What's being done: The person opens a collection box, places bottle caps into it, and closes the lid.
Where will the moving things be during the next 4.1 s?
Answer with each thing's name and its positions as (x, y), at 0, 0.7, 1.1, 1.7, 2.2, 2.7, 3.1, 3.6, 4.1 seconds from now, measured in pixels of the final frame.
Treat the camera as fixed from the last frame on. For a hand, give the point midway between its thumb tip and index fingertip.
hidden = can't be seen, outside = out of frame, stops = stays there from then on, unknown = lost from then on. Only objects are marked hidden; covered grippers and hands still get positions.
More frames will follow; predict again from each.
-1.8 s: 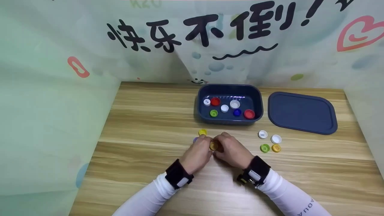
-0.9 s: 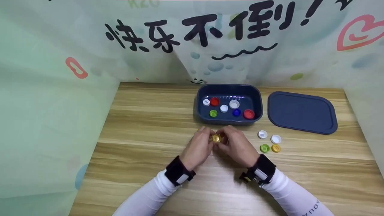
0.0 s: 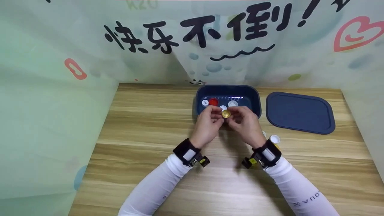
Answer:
yellow bottle cap: (201, 133) (201, 133) (201, 133) (201, 133) (201, 133) (205, 134) (210, 129) (213, 114) (208, 105)
left hand: (222, 110) (221, 107) (213, 112) (200, 125) (201, 131) (204, 131) (207, 125) (209, 110) (208, 106)
right hand: (227, 111) (229, 109) (220, 118) (208, 131) (206, 132) (206, 132) (210, 127) (212, 111) (212, 104)

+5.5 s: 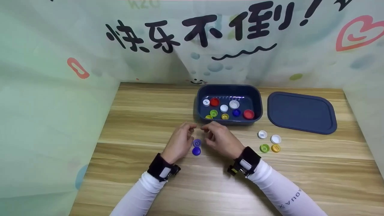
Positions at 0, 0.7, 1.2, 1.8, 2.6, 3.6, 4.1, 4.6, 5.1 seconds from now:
light blue bottle cap: (197, 143) (197, 142) (200, 139) (217, 119) (226, 93) (224, 99) stops
dark blue bottle cap: (196, 151) (196, 151) (196, 151) (196, 151) (196, 151) (196, 151) (196, 151) (197, 151) (201, 145)
left hand: (194, 127) (194, 137) (197, 134) (213, 114) (224, 94) (208, 117) (196, 142) (195, 148) (198, 142)
right hand: (203, 130) (200, 138) (201, 136) (217, 115) (229, 93) (213, 121) (200, 143) (197, 148) (201, 142)

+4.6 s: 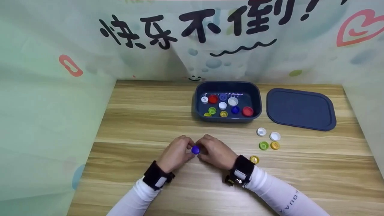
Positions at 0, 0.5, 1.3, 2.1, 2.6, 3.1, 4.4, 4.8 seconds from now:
dark blue bottle cap: (196, 149) (199, 143) (226, 112) (244, 97) stops
golden bottle cap: (254, 160) (254, 160) (254, 160) (254, 160) (254, 160) (254, 160) (253, 155) (253, 141)
left hand: (193, 147) (196, 140) (223, 109) (240, 97) (237, 101) (244, 127) (250, 150) (249, 136)
right hand: (195, 147) (199, 141) (227, 109) (248, 94) (248, 98) (253, 124) (252, 153) (254, 138)

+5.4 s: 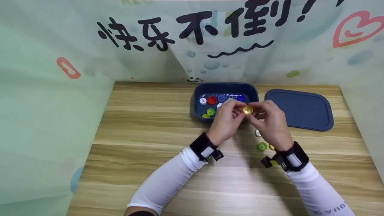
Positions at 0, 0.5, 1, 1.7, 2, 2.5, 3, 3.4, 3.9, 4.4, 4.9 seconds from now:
golden bottle cap: (248, 110) (245, 96) (244, 104) stops
green bottle cap: (262, 146) (262, 146) (262, 146) (262, 146) (262, 146) (263, 146) (260, 142) (257, 133) (241, 118) (221, 105) (205, 103)
left hand: (244, 106) (240, 94) (240, 94) (251, 114) (256, 130) (257, 142) (257, 138) (253, 128) (238, 113) (219, 101) (206, 97)
right hand: (247, 106) (247, 93) (248, 94) (262, 114) (263, 131) (264, 143) (261, 140) (257, 130) (240, 114) (221, 101) (210, 98)

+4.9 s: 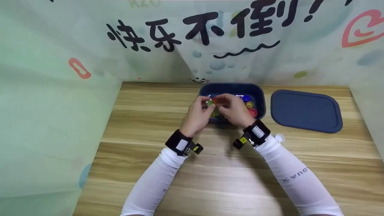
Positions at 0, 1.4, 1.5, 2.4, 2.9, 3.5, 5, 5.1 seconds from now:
small white bottle cap: (266, 133) (266, 133) (266, 133) (257, 129) (246, 113) (234, 108) stops
left hand: (211, 97) (253, 130) (255, 130) (254, 124) (241, 110) (233, 103) (269, 141) (269, 143)
right hand: (216, 99) (263, 127) (263, 129) (255, 126) (245, 110) (239, 102) (275, 143) (273, 144)

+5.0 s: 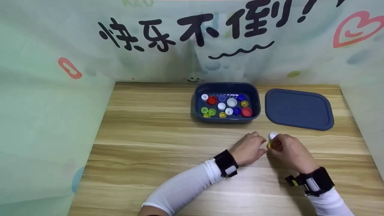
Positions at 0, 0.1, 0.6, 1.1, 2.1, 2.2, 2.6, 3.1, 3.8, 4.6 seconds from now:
orange-gold bottle cap: (271, 145) (268, 146) (267, 147) (266, 139) (234, 97) stops
large white bottle cap: (273, 136) (273, 136) (273, 136) (273, 136) (273, 136) (273, 136) (273, 136) (273, 136) (274, 136) (264, 139)
left hand: (264, 141) (264, 143) (261, 143) (261, 134) (230, 95) (230, 93) (228, 91) (235, 95) (259, 130) (260, 134)
right hand: (270, 143) (267, 144) (264, 144) (265, 135) (234, 94) (234, 91) (238, 89) (248, 94) (270, 130) (262, 136)

